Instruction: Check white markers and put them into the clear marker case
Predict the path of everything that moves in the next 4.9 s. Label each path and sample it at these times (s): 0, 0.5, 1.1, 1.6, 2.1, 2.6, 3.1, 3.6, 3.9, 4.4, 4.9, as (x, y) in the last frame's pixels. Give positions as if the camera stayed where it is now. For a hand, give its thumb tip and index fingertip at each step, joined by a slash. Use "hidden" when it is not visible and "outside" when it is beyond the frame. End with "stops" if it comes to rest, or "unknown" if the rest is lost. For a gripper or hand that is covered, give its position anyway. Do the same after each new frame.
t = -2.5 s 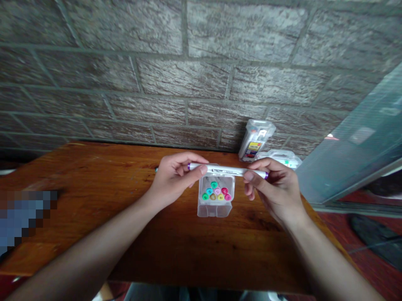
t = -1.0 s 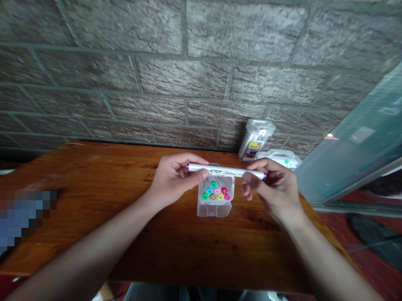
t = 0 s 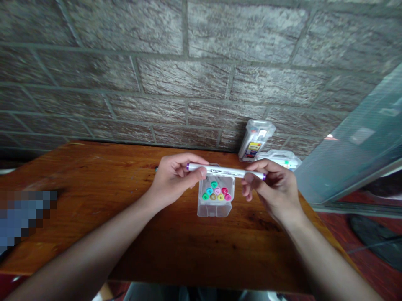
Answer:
left hand: (211, 171)/(210, 168) (212, 171)/(210, 167) (210, 169)/(210, 165) (212, 174)/(213, 167) (211, 174)/(212, 167) (212, 174)/(212, 168) (211, 172)/(211, 167) (211, 170)/(210, 166) (206, 165)/(210, 160) (202, 161)/(209, 159) (200, 160)/(207, 156)
right hand: (243, 175)/(248, 172) (243, 174)/(247, 172) (247, 175)/(247, 169) (244, 174)/(247, 172) (244, 175)/(246, 172) (242, 175)/(246, 173) (244, 176)/(247, 173) (245, 172)/(247, 171) (249, 169)/(249, 167) (252, 166)/(248, 166) (256, 165)/(251, 164)

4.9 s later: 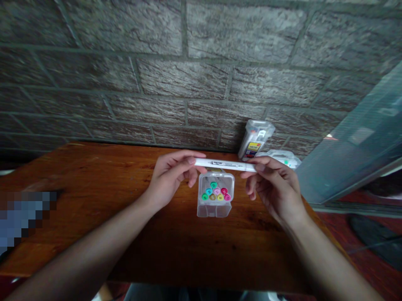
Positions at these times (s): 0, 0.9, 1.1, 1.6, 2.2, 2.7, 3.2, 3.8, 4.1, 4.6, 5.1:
white marker with purple ends: (225, 165) (225, 162) (225, 162) (225, 160) (222, 159) (221, 156) (201, 92) (209, 112) (215, 123) (214, 127) (220, 126)
left hand: (200, 161)/(207, 156) (192, 157)/(204, 152) (192, 157)/(204, 152) (191, 155)/(203, 151) (194, 158)/(202, 150) (199, 151)/(201, 145) (173, 58)/(179, 65) (197, 95)/(196, 88) (216, 114)/(215, 101) (222, 119)/(213, 108) (225, 130)/(218, 111)
right hand: (255, 165)/(251, 164) (262, 161)/(253, 159) (262, 162)/(253, 158) (262, 161)/(253, 158) (254, 161)/(248, 155) (246, 166)/(244, 159) (222, 119)/(224, 116) (221, 132)/(218, 135) (219, 139)/(218, 143) (219, 142)/(217, 145) (221, 129)/(216, 126)

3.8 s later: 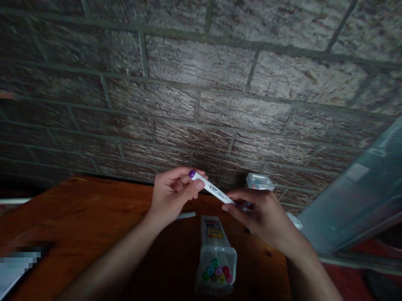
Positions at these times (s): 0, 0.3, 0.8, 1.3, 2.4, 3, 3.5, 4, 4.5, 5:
white marker with purple ends: (214, 190) (219, 200) (218, 204) (223, 208) (226, 218) (227, 219) (223, 206) (228, 224) (228, 224) (226, 203)
left hand: (205, 183)/(205, 174) (221, 204)/(220, 192) (226, 211)/(219, 201) (228, 221)/(223, 208) (233, 224)/(230, 213) (233, 225)/(231, 213) (228, 217)/(224, 205) (233, 228)/(234, 219) (232, 228)/(233, 219) (223, 213)/(222, 205)
right hand: (224, 206)/(220, 206) (222, 210)/(220, 211) (221, 212)/(219, 214) (224, 203)/(219, 199) (220, 208)/(214, 206) (221, 209)/(213, 208) (224, 206)/(221, 203) (224, 208)/(218, 205) (224, 208)/(218, 205) (232, 200)/(229, 196)

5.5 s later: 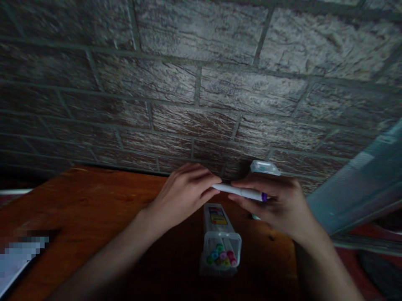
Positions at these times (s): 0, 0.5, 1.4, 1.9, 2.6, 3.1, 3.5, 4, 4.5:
white marker with purple ends: (237, 191) (228, 199) (230, 203) (228, 207) stops
left hand: (218, 191)/(218, 187) (228, 195)/(221, 195) (231, 196)/(222, 194) (230, 194)/(220, 197) stops
right hand: (233, 197)/(232, 189) (227, 204)/(224, 196) (232, 208)/(226, 200) (230, 208)/(221, 203) (231, 210)/(223, 203) stops

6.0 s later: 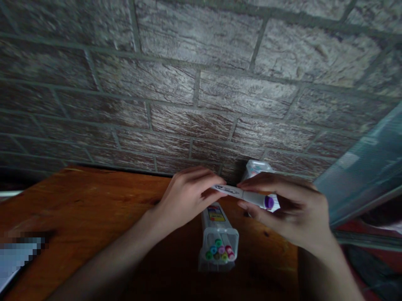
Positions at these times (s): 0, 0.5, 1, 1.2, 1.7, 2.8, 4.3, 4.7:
white marker with purple ends: (240, 194) (235, 200) (233, 201) (234, 202) (241, 201) (263, 235) (225, 232) (223, 233)
left hand: (226, 192)/(223, 189) (224, 196)/(225, 193) (225, 197)/(225, 194) (226, 198)/(226, 195) (228, 199)/(225, 197) (238, 218)/(243, 213) (222, 212)/(224, 211) (222, 213)/(223, 211)
right hand: (241, 203)/(243, 194) (241, 210)/(240, 204) (238, 209)/(238, 201) (238, 211)/(237, 200) (245, 209)/(247, 202) (297, 264)/(287, 255) (239, 268)/(226, 252) (231, 257)/(221, 245)

